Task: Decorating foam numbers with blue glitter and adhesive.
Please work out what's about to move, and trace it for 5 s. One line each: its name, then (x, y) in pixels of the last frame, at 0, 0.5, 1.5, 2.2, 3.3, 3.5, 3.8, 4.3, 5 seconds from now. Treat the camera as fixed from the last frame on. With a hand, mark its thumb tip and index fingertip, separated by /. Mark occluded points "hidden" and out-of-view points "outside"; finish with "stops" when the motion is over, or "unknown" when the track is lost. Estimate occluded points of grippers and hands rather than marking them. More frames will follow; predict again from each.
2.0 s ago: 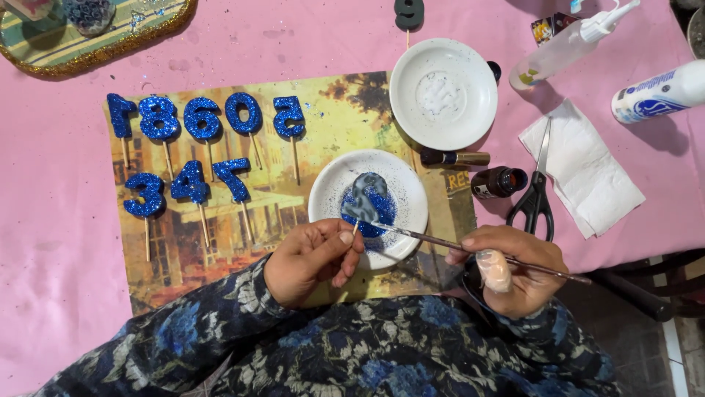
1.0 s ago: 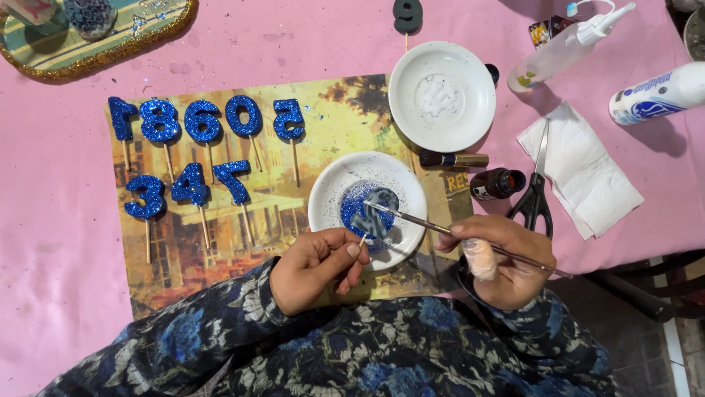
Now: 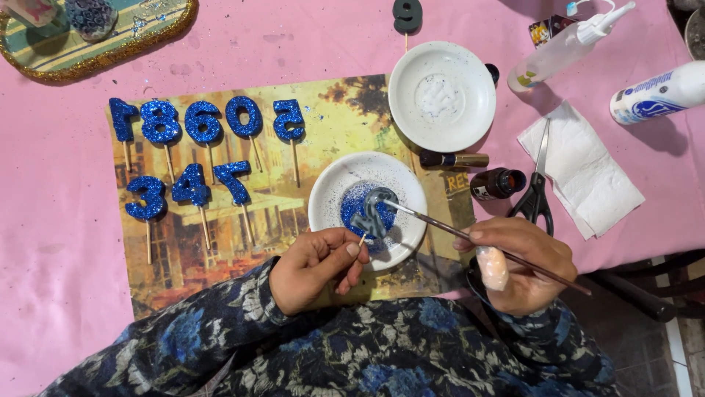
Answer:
thin brown paintbrush: (485, 246) (493, 246) (502, 230) (477, 221) (537, 202) (548, 116) (508, 110) (491, 118) (491, 118)
brown glitter bottle with white label: (496, 184) (496, 184) (496, 184) (496, 184) (496, 184) (496, 184) (496, 184) (496, 184) (455, 215)
right hand: (481, 256)/(471, 240) (487, 258)/(477, 242) (503, 262)/(487, 216) (475, 238)/(468, 222) (554, 219)/(547, 189) (556, 112)/(541, 106) (523, 99)/(507, 96) (515, 205)/(553, 153) (445, 237)/(457, 184)

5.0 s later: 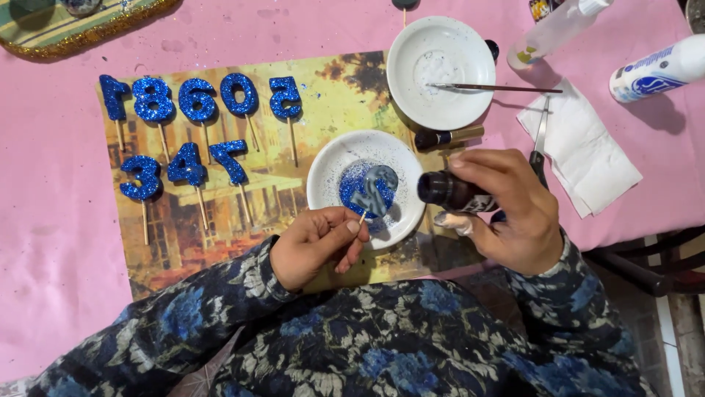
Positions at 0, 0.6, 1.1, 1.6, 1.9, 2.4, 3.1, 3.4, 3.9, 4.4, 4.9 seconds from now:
brown glitter bottle with white label: (457, 193) (442, 191) (440, 196) (440, 192) (441, 194) (440, 198) (446, 190) (445, 186) (434, 186) (428, 195) (422, 190)
right hand: (447, 215)/(459, 161) (428, 220)/(433, 158) (426, 223)/(433, 163) (424, 223)/(432, 160) (429, 225)/(437, 164) (424, 222)/(434, 165) (427, 221)/(440, 158) (427, 212)/(442, 153) (418, 212)/(431, 154) (414, 223)/(421, 165) (407, 218)/(414, 161)

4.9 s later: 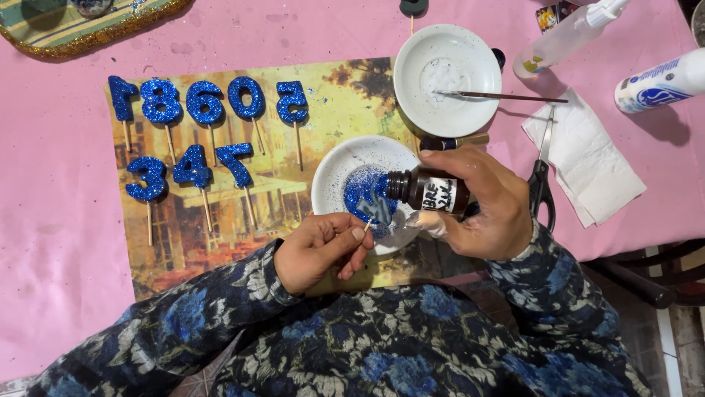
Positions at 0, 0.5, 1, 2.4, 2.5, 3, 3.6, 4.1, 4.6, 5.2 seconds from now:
brown glitter bottle with white label: (430, 192) (429, 204) (423, 202) (429, 225) (432, 222) (422, 219) (411, 213) (405, 212) (408, 208) (433, 215)
right hand: (414, 220)/(421, 162) (413, 230)/(419, 173) (405, 226)/(409, 175) (419, 248)/(420, 197) (418, 247)/(419, 197) (409, 247)/(409, 193) (394, 241)/(395, 183) (390, 240)/(389, 183) (390, 235)/(392, 178) (426, 242)/(428, 184)

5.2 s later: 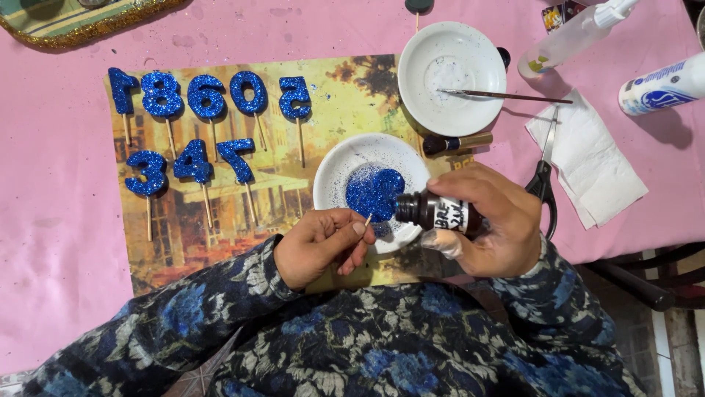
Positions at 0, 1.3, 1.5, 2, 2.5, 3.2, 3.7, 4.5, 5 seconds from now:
brown glitter bottle with white label: (439, 212) (446, 214) (446, 207) (440, 191) (458, 192) (453, 188) (451, 193) (501, 178) (516, 169)
right hand: (432, 238)/(435, 180) (437, 240)/(443, 182) (437, 237)/(445, 177) (429, 217)/(438, 159) (451, 212)/(457, 166) (443, 215)/(468, 152) (437, 219)/(451, 165) (476, 190)/(513, 158) (483, 177)/(530, 144)

